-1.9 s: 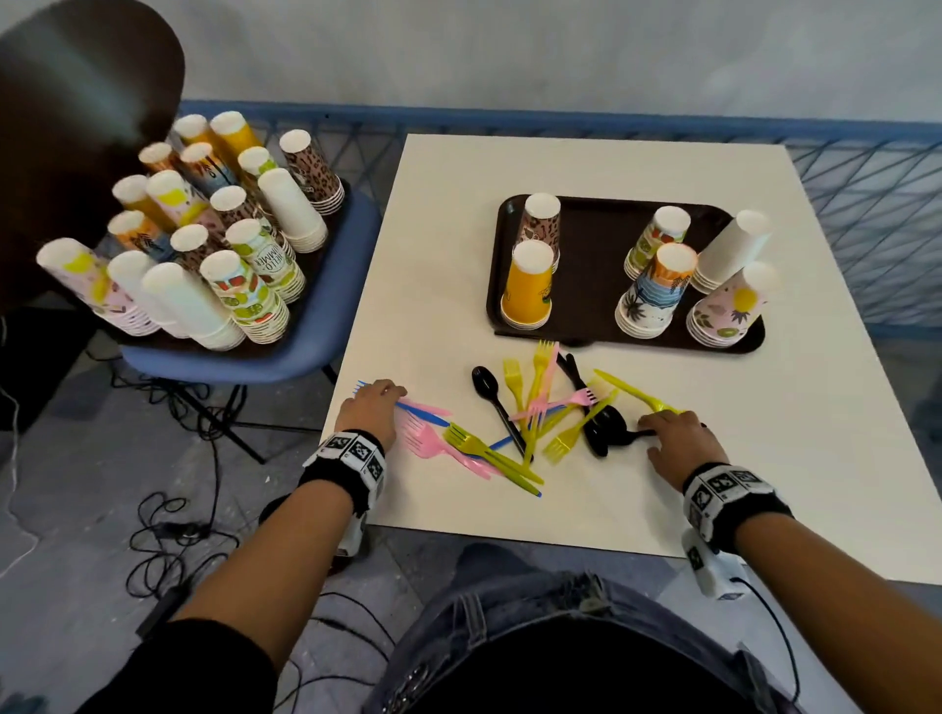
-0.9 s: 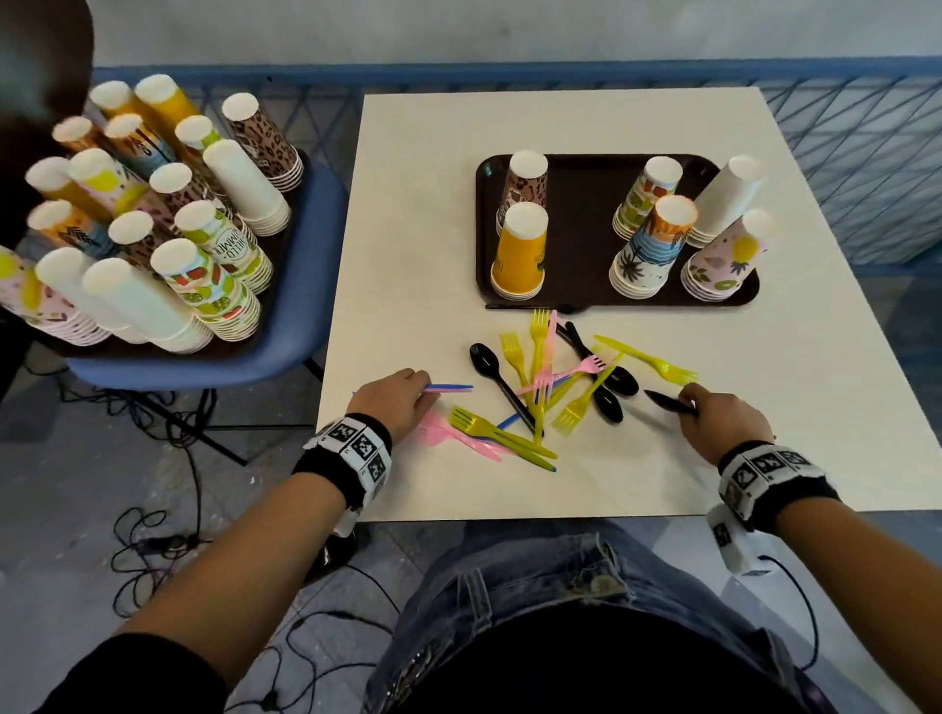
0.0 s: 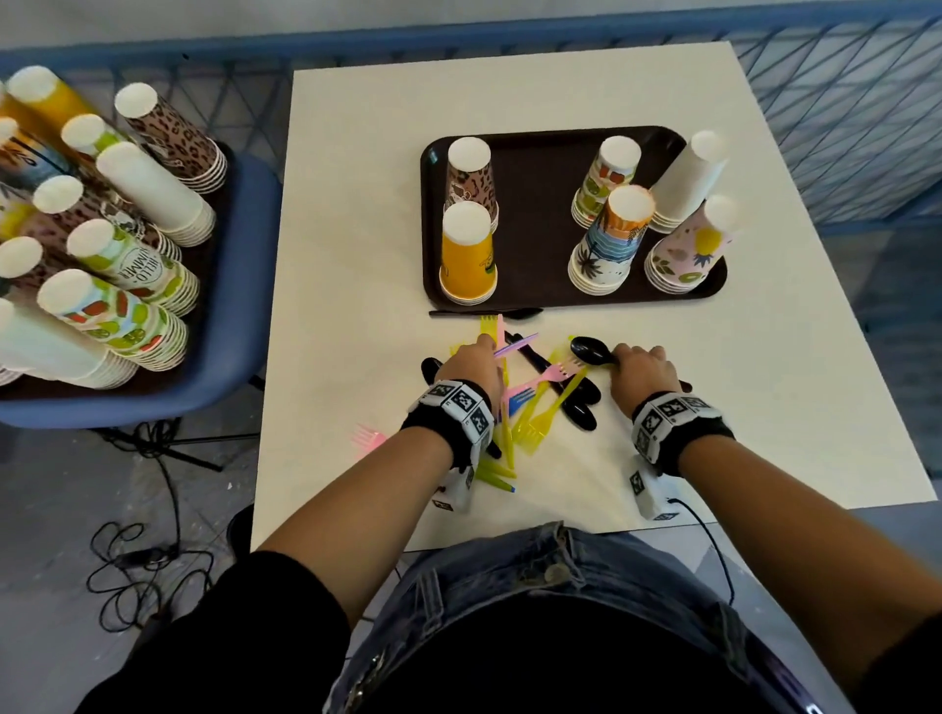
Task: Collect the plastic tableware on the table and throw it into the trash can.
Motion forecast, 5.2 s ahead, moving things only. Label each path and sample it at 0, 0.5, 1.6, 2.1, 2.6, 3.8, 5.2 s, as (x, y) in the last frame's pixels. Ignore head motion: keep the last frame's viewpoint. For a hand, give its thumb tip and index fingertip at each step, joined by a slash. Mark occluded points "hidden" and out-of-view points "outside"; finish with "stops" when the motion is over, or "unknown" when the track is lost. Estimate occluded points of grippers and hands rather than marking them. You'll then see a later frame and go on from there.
bunch of plastic cutlery (blue, pink, yellow, black): (493, 353) (491, 343) (498, 320) (479, 324) (488, 340) (469, 323) (426, 460)
bunch of plastic cutlery (mostly black and yellow): (605, 355) (609, 347) (574, 387) (602, 367) (576, 350) (597, 345) (491, 387)
left hand: (499, 362)/(488, 349) (483, 359)/(480, 348) (485, 322)/(493, 313) (465, 324)/(471, 318) (499, 347)/(475, 348) (477, 342)/(462, 322) (433, 471)/(443, 439)
right hand: (625, 368)/(619, 362) (606, 361)/(609, 356) (582, 411)/(573, 399) (616, 364)/(618, 365) (556, 375)/(585, 362) (597, 351)/(606, 339) (490, 404)/(505, 397)

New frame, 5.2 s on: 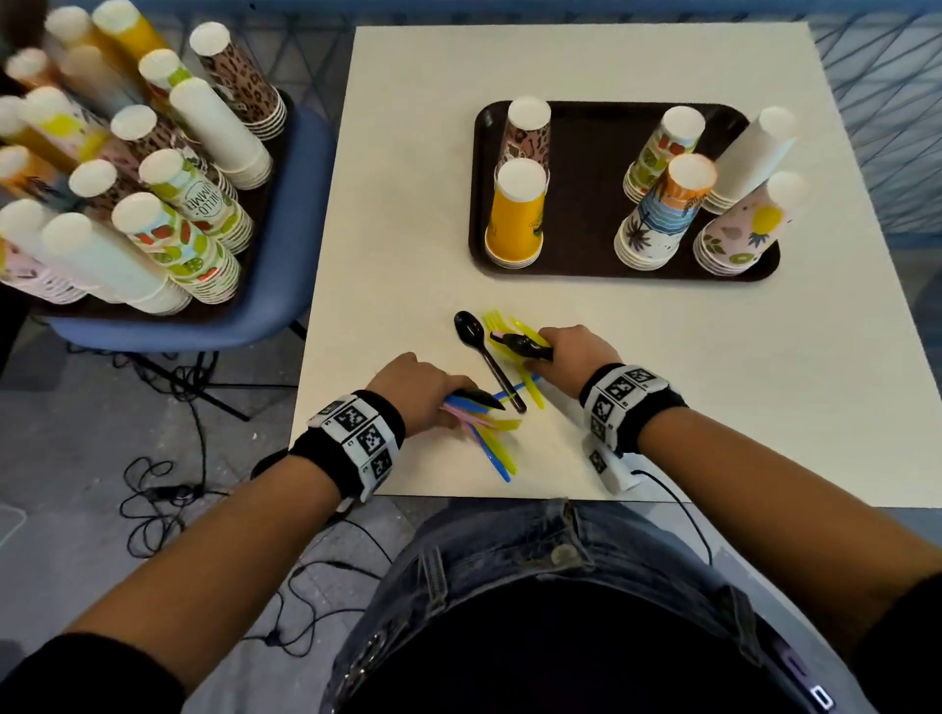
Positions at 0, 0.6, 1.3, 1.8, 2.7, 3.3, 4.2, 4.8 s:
bunch of plastic cutlery (blue, pink, yellow, black): (461, 406) (457, 402) (435, 359) (442, 394) (444, 376) (342, 404) (106, 486) (235, 505)
bunch of plastic cutlery (mostly black and yellow): (530, 346) (507, 334) (524, 353) (530, 363) (547, 357) (440, 367) (188, 444) (280, 464)
left hand: (465, 419)/(477, 392) (448, 394)/(459, 390) (422, 353)/(425, 337) (432, 392)/(436, 373) (441, 395)/(427, 385) (342, 421)/(335, 405) (129, 484)/(143, 495) (244, 509)/(251, 513)
right hand: (527, 362)/(542, 358) (526, 358)/(532, 354) (542, 363)/(533, 337) (543, 358)/(550, 358) (567, 376)/(578, 381) (440, 388)/(455, 385) (163, 458)/(189, 442) (261, 476)/(278, 466)

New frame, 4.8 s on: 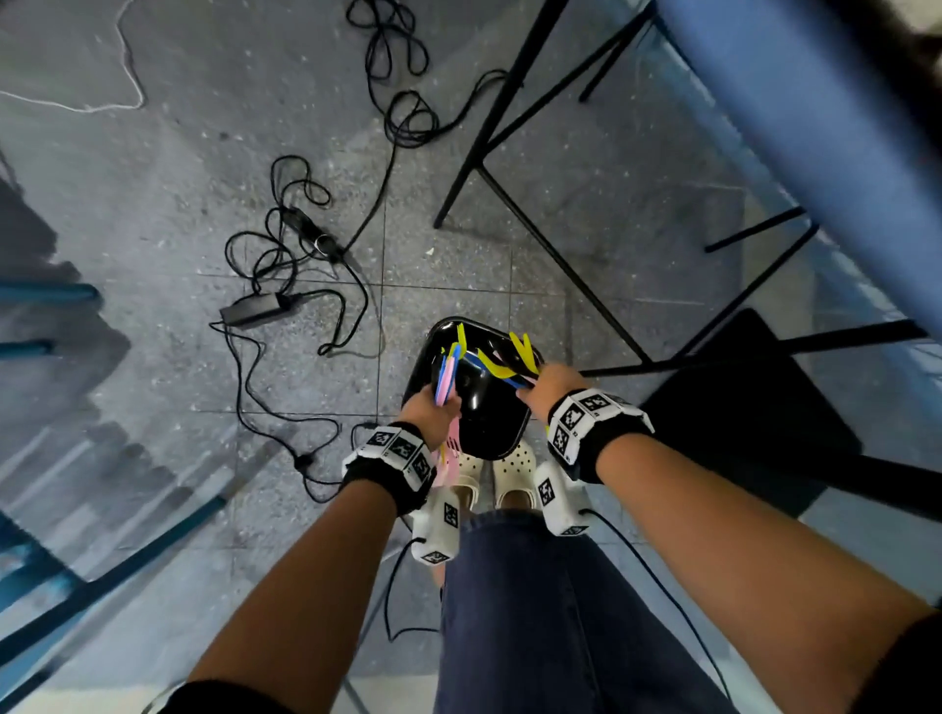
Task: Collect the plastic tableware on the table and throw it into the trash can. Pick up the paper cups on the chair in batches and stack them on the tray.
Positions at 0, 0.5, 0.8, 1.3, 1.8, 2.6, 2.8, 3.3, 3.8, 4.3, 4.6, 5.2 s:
bunch of plastic cutlery (blue, pink, yellow, black): (446, 386) (443, 388) (471, 392) (471, 392) (471, 392) (471, 392) (471, 392) (471, 392) (471, 392) (471, 392) (471, 392) hidden
bunch of plastic cutlery (mostly black and yellow): (511, 369) (484, 373) (487, 399) (487, 399) (487, 399) (487, 399) (487, 399) (487, 399) (487, 399) (487, 399) (487, 399) hidden
left hand: (455, 401)/(444, 401) (464, 392)/(448, 408) (461, 375)/(451, 388) (470, 387)/(461, 369) (756, 360)/(761, 312) outside outside outside outside outside outside unknown
right hand: (514, 390)/(534, 392) (483, 390)/(495, 384) (489, 370)/(493, 364) (499, 363)/(500, 350) (806, 354)/(790, 304) outside outside outside outside outside outside unknown

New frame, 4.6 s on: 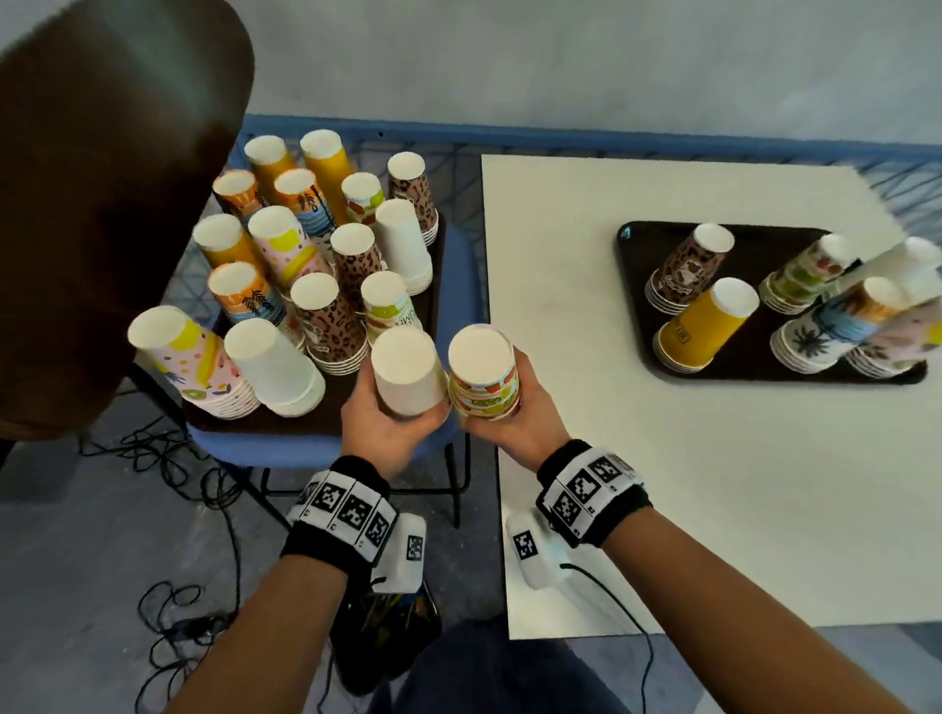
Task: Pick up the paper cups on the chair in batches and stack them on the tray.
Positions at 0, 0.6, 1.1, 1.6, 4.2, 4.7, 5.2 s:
stack of white paper cups: (408, 371) (671, 300) (819, 269) (777, 238) hidden (933, 247) (933, 247)
stack of fruit-print paper cups: (483, 374) (771, 318) outside (856, 199) (801, 265) stops
left hand: (456, 405)/(395, 347) (784, 357)/(724, 274) outside/(919, 230) (922, 239)/(864, 192) unknown
right hand: (462, 426)/(486, 353) (777, 370)/(819, 301) outside (887, 214)/(901, 187) unknown

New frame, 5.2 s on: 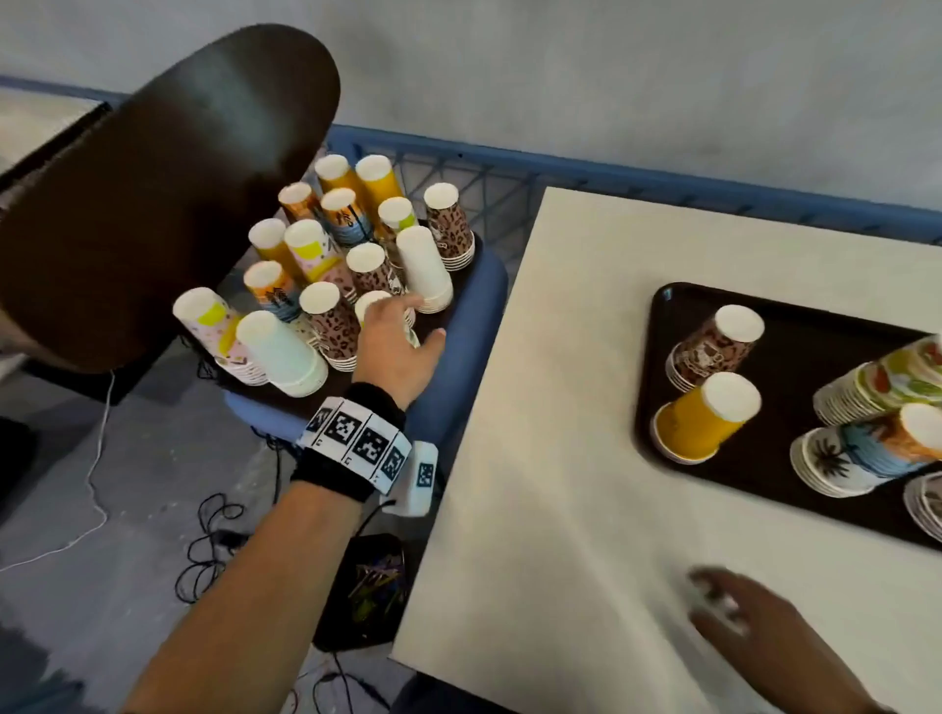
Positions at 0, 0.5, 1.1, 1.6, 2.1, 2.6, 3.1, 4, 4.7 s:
stack of leopard-print paper cups: (333, 324) (340, 323) (351, 368) (370, 374) (514, 338) (744, 259) (738, 294) (730, 341) (730, 341)
stack of green Hello Summer paper cups: (378, 314) (378, 314) (388, 329) (410, 337) (640, 353) outside outside outside outside
stack of leopard-print paper cups: (374, 271) (374, 271) (374, 271) (374, 271) (374, 271) (374, 271) (374, 271) (374, 271) (390, 295)

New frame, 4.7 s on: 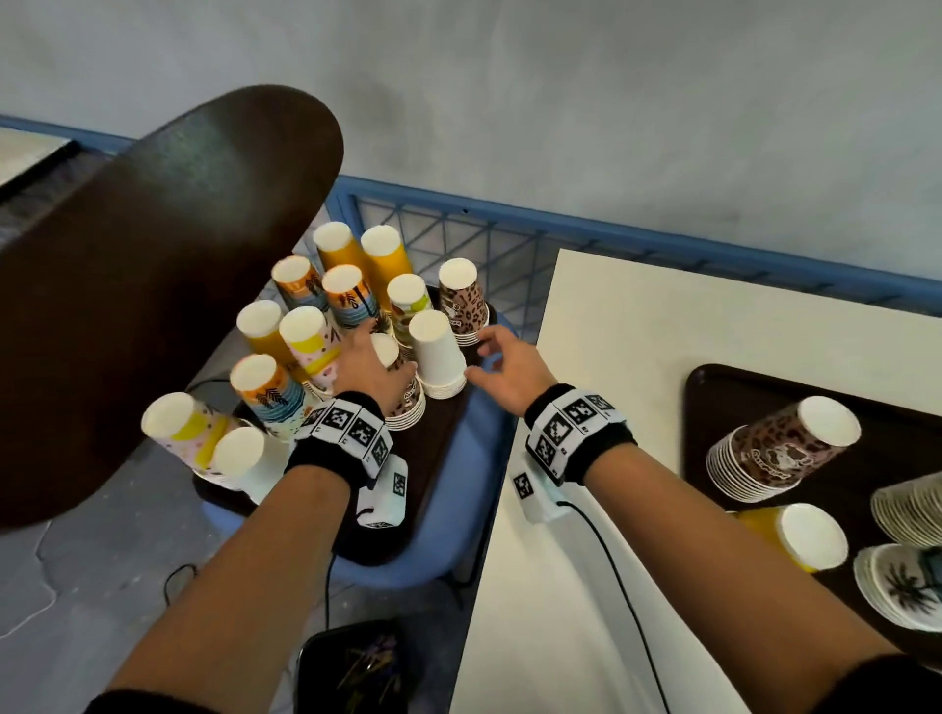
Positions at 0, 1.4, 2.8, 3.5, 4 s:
stack of leopard-print paper cups: (396, 381) (418, 428) (820, 390) (807, 416) (793, 427)
stack of white paper cups: (437, 352) (468, 358) outside outside outside
left hand: (409, 362)/(371, 325) (461, 471)/(433, 417) (881, 447)/(813, 370) (866, 452)/(796, 392) (742, 486)/(700, 448)
right hand: (464, 372)/(476, 338) (444, 398)/(475, 340) outside outside outside

